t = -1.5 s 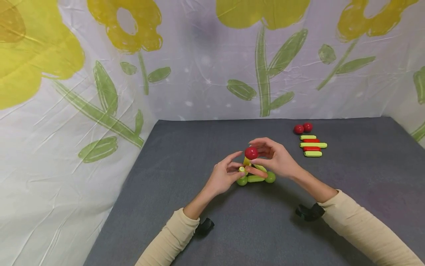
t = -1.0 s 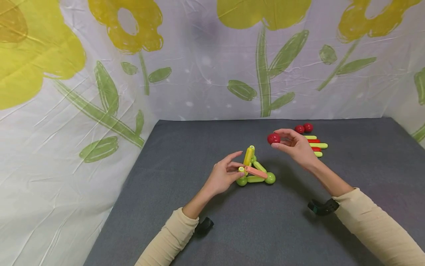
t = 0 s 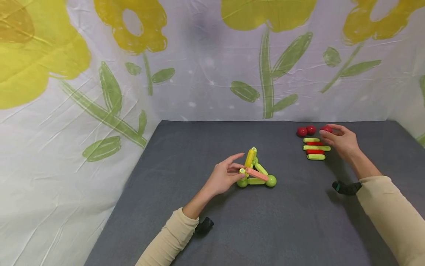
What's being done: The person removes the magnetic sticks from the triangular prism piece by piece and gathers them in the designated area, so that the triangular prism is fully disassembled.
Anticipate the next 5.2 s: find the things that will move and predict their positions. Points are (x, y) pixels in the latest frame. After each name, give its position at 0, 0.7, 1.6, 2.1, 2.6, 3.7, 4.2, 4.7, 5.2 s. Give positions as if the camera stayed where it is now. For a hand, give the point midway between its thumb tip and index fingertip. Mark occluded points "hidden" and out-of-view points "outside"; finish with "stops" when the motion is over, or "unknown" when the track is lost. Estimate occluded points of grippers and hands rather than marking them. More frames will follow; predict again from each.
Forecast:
right hand: (315, 128) (320, 130) (318, 128) (327, 123) (319, 123) (259, 168) (254, 174) stops

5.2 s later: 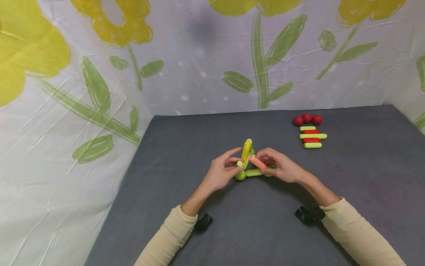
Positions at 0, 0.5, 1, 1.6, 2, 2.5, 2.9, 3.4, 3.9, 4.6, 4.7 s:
long pink magnetic stick: (258, 163) (259, 161) (267, 147) (273, 145) (286, 145) (306, 148) (311, 149) (313, 148) stops
right hand: (252, 166) (253, 163) (257, 152) (266, 140) (280, 137) (302, 140) (309, 142) (312, 144) (314, 143) (317, 144) (318, 144)

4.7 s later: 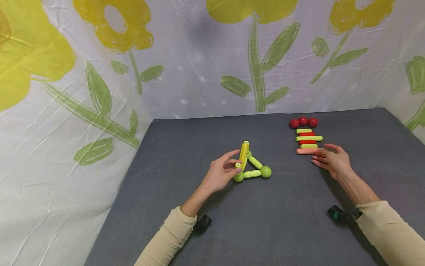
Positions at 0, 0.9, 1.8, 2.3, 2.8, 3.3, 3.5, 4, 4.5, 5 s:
short light green magnetic stick: (247, 145) (247, 145) (247, 145) (250, 147) (254, 149) (256, 148) (259, 144) (270, 143) (285, 148) (294, 151)
right hand: (314, 145) (273, 142) (243, 142) (241, 148) (245, 151) (247, 149) (251, 145) (262, 138) (277, 142) (289, 146)

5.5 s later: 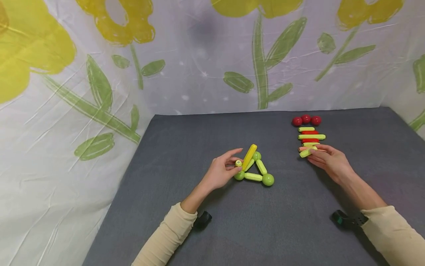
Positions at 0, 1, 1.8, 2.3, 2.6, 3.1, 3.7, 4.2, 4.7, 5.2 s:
long yellow magnetic stick: (249, 157) (249, 157) (249, 157) (249, 157) (249, 157) (249, 157) (250, 158) (249, 157) (254, 149) (265, 146)
right hand: (305, 147) (316, 150) (313, 148) (292, 146) (273, 147) (249, 149) (244, 151) (243, 150) (248, 142) (261, 137)

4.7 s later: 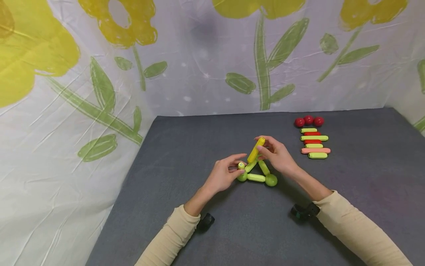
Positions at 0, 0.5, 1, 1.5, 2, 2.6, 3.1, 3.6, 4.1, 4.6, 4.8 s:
long yellow magnetic stick: (256, 150) (267, 147) (284, 142) (297, 147) (310, 155) (317, 158) (323, 161) stops
right hand: (250, 143) (263, 138) (281, 134) (295, 140) (309, 147) (316, 152) (324, 156) (323, 156) (329, 153) (302, 155) (282, 159)

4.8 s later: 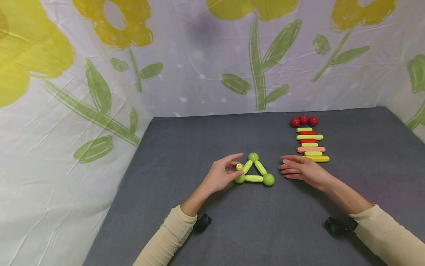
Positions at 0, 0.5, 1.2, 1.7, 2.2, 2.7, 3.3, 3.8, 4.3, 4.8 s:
short light green magnetic stick: (239, 168) (238, 170) (238, 171) (237, 170) (240, 162) (255, 154) (285, 149) (300, 152) (313, 158) (318, 163)
left hand: (238, 163) (237, 170) (235, 169) (235, 169) (234, 170) (236, 175) stops
right hand: (278, 158) (257, 154) (244, 155) (228, 171) (231, 162) (247, 151) (276, 145) (294, 149) (309, 153) (314, 158)

